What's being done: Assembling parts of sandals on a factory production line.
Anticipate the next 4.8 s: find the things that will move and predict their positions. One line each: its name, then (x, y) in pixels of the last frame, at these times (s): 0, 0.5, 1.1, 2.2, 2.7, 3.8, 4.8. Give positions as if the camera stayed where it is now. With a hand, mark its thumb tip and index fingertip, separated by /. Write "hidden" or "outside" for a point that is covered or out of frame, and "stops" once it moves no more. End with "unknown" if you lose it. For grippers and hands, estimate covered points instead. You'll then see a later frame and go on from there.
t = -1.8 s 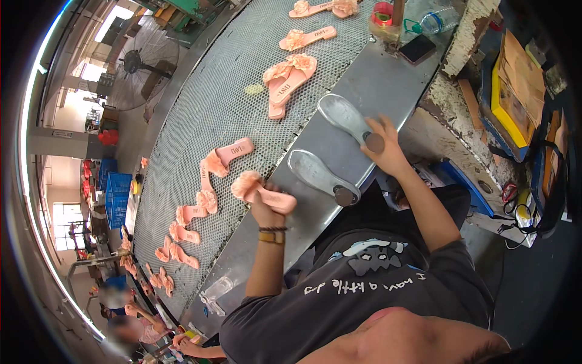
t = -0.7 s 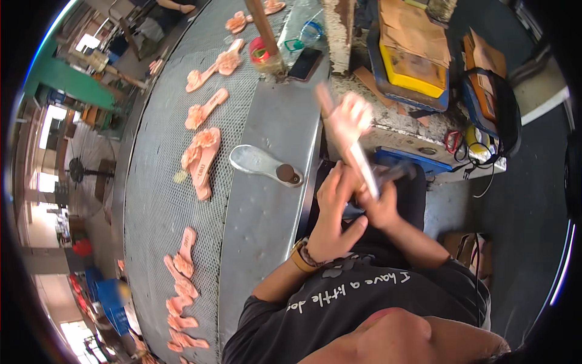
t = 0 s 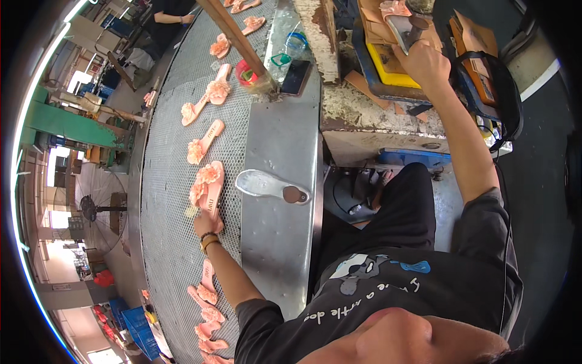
metal shoe last: (404, 32) (404, 19) (405, 33) (381, 92) (411, 31) (408, 16) (267, 220)
pink flower sandal: (397, 15) (384, 9) (385, 30) (172, 301) stops
pink flower sandal: (200, 194) (195, 214) (247, 244) (364, 67) (397, 19) (394, 6) (178, 312)
pink flower sandal: (214, 189) (214, 189) (214, 189) (214, 189) (214, 198) (202, 234) (238, 231)
left hand: (202, 208)/(200, 216) (193, 211)/(199, 213) (243, 250)/(262, 236) (349, 253)/(357, 230) (216, 202)/(217, 196) (204, 231)/(221, 219) (269, 224)/(265, 210)
right hand: (395, 48)/(420, 53) (405, 31)/(426, 30) (409, 34)/(413, 27) (380, 119)/(392, 115) (402, 47)/(426, 37) (411, 18)/(427, 14) (290, 243)/(287, 221)

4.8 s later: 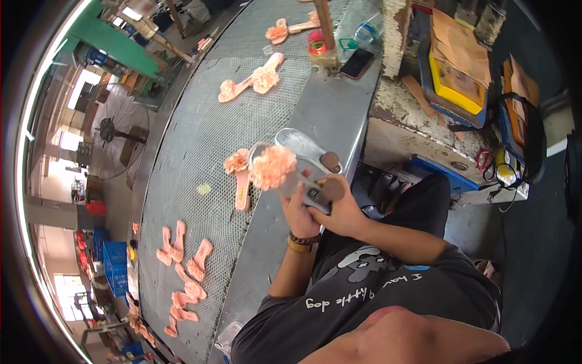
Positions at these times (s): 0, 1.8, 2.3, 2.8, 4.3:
metal shoe last: (298, 180) (477, 45) (473, 51) (323, 165) (363, 174)
pink flower sandal: (277, 172) (471, 30) (470, 37) (291, 158) (222, 224)
pink flower sandal: (240, 177) (244, 160) (286, 175) (322, 211) (341, 146)
left hand: (298, 185)/(298, 171) (223, 178)/(250, 158) (272, 187)/(296, 175) (313, 208)/(341, 198) (368, 192)/(356, 158)
right hand: (314, 209)/(318, 187) (478, 40)/(489, 38) (481, 50)/(485, 55) (339, 168)/(323, 160) (369, 205)/(372, 184)

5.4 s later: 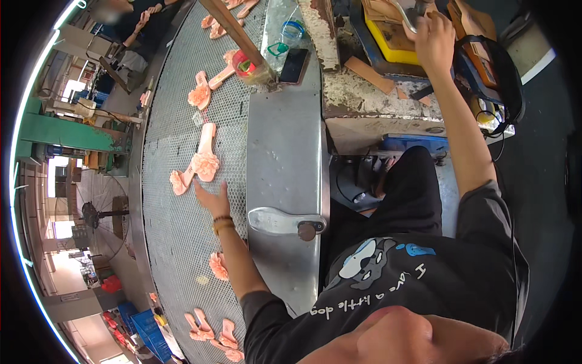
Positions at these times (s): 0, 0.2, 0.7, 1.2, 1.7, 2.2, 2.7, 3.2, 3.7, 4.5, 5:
metal shoe last: (406, 16) (407, 15) (405, 4) (404, 3) (409, 14) (283, 293) (315, 259) (410, 95) (406, 16) (406, 9) (403, 8)
pink flower sandal: (386, 10) (392, 3) outside outside (398, 3) (190, 319) stops
pink flower sandal: (206, 156) (205, 156) (226, 167) (233, 167) (208, 219) (252, 264) (279, 217) (372, 41) outside outside outside
pink flower sandal: (183, 179) (183, 179) (183, 179) (183, 179) (183, 179) (183, 179) (183, 179) (183, 179) (183, 179) (185, 217) (205, 214)
left hand: (221, 186)/(197, 181) (221, 168)/(193, 165) (207, 186)/(187, 179) (222, 167)/(223, 154) (217, 213)/(227, 205) (262, 256)/(269, 239) (310, 224)/(300, 205) (407, 194)/(394, 148) (206, 191)/(189, 188) (203, 194)/(186, 196) (218, 223)/(203, 221)
right hand: (416, 20)/(431, 17) (436, 23)/(433, 12) (411, 14)/(428, 6) (409, 17)/(426, 6) (406, 14)/(413, 5) (321, 254)/(312, 249) (336, 254)/(332, 220) (400, 109)/(406, 106) (395, 33)/(423, 40) (429, 23)/(425, 13) (396, 1)/(416, 2)

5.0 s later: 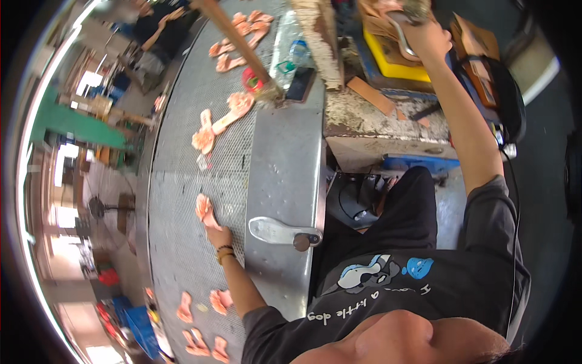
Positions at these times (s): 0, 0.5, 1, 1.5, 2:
metal shoe last: (404, 31) (366, 85) (262, 198) (257, 190) (257, 190)
metal shoe last: (284, 233) (284, 233) (284, 233) (272, 234) (303, 215)
pink flower sandal: (388, 8) (368, 51) (183, 188) stops
pink flower sandal: (207, 214) (230, 248) (231, 269) (240, 265) (282, 219)
left hand: (219, 226)/(206, 223) (270, 246)/(271, 226) (255, 260)/(259, 250) (254, 257)/(258, 249) (310, 216)/(307, 196)
right hand: (400, 24)/(420, 24) (390, 76)/(389, 75) (301, 186)/(294, 178) (303, 244)/(297, 235) (320, 239)/(327, 219)

